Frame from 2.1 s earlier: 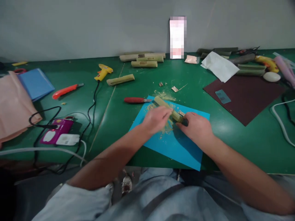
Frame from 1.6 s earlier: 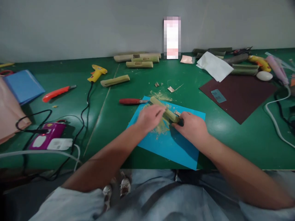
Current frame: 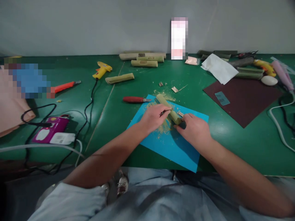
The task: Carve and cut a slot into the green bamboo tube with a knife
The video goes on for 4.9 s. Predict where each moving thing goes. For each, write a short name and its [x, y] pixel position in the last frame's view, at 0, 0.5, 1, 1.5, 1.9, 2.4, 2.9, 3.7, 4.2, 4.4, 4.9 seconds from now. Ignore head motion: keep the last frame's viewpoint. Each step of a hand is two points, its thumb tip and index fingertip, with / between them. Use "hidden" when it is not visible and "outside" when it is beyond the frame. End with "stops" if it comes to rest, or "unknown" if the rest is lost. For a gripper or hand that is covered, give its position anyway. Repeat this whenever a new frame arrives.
small thin scraping blade: [170, 110] [173, 117] [170, 108] [175, 120] [174, 114] [170, 109] [175, 117] [173, 112] [173, 114] [171, 109] [169, 108]
left hand: [169, 110]/[171, 109] [173, 117]/[174, 118] [172, 115]/[174, 116] [172, 117]/[175, 116] [175, 118]/[177, 119] [172, 116]/[175, 116] [175, 119]/[178, 120] [174, 118]/[176, 118] [173, 116]/[176, 115] [170, 111]/[173, 110] [169, 109]/[171, 109]

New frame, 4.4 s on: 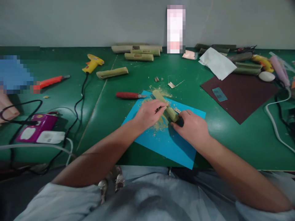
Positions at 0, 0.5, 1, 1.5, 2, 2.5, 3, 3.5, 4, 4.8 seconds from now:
green bamboo tube with a slot: [165, 105] [165, 105] [165, 106] [166, 105] [166, 105] [166, 104] [165, 104] [164, 106] [170, 106] [172, 107]
small thin scraping blade: [166, 106] [165, 104] [165, 103] [167, 105] [173, 120] [172, 115] [171, 115] [166, 104] [168, 110] [172, 113]
left hand: [165, 107]/[168, 106] [164, 106]/[166, 105] [163, 105]/[165, 104] [165, 107]/[167, 106] [171, 118]/[174, 117] [170, 116]/[173, 115] [170, 114]/[173, 114] [164, 106]/[166, 106] [167, 110]/[169, 110] [169, 115]/[173, 114]
right hand: [174, 122]/[180, 118] [176, 121]/[180, 119] [175, 123]/[174, 122] [176, 121]/[176, 121] [178, 121]/[178, 123] [179, 121]/[179, 124] [179, 120]/[179, 124] [178, 121]/[178, 123] [172, 124]/[176, 121] [174, 125]/[173, 112]

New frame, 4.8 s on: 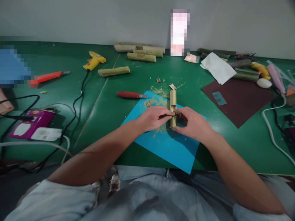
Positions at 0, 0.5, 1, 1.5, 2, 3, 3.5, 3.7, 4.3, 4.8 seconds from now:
small thin scraping blade: [173, 115] [173, 114] [174, 114] [176, 122] [176, 121] [175, 127] [176, 125] [175, 115] [170, 108] [173, 113]
left hand: [170, 117]/[174, 116] [171, 116]/[174, 115] [172, 116]/[176, 114] [173, 120]/[177, 120] [174, 122]/[175, 123] [174, 124]/[172, 128] [174, 125]/[173, 128] [174, 120]/[174, 123] [168, 108]/[167, 112] [169, 114]/[174, 115]
right hand: [175, 126]/[174, 114] [175, 126]/[176, 117] [176, 127]/[177, 117] [177, 127]/[176, 116] [176, 129]/[177, 119] [176, 129]/[179, 122] [176, 129]/[179, 122] [177, 128]/[179, 121] [173, 127]/[175, 117] [174, 127]/[177, 120]

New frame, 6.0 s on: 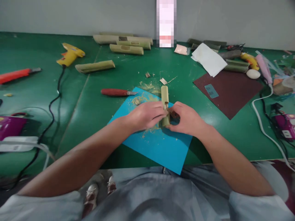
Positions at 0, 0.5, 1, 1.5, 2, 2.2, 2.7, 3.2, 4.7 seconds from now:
right hand: [167, 125]/[170, 118] [167, 126]/[170, 118] [169, 123]/[170, 115] [168, 125]/[168, 112] [169, 125]/[172, 117] [169, 125]/[172, 117] [168, 126]/[170, 118] [167, 127]/[169, 119] [166, 126]/[167, 115]

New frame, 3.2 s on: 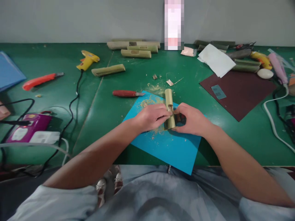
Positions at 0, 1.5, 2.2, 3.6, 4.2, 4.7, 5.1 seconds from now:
small thin scraping blade: [170, 114] [170, 113] [171, 119] [171, 124] [167, 105] [166, 102] [166, 105]
left hand: [169, 116]/[171, 117] [168, 115]/[171, 115] [170, 121]/[171, 122] [170, 123]/[169, 125] [166, 104]/[166, 108] [164, 102]/[163, 106] [167, 105]/[164, 106]
right hand: [173, 126]/[176, 118] [172, 126]/[174, 114] [172, 126]/[174, 116] [173, 126]/[174, 117] [173, 125]/[173, 110] [173, 125]/[176, 112] [172, 124]/[176, 112]

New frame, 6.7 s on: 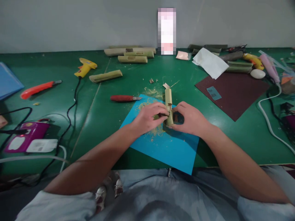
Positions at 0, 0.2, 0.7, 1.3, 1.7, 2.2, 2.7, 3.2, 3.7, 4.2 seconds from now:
small thin scraping blade: [169, 115] [169, 114] [168, 115] [169, 114] [169, 114] [169, 113] [171, 123] [172, 116] [171, 121] [172, 126]
left hand: [168, 117]/[170, 116] [167, 116]/[171, 116] [165, 117]/[170, 115] [166, 117]/[170, 115] [167, 118]/[170, 115] [167, 115]/[171, 114] [169, 122]/[173, 122] stops

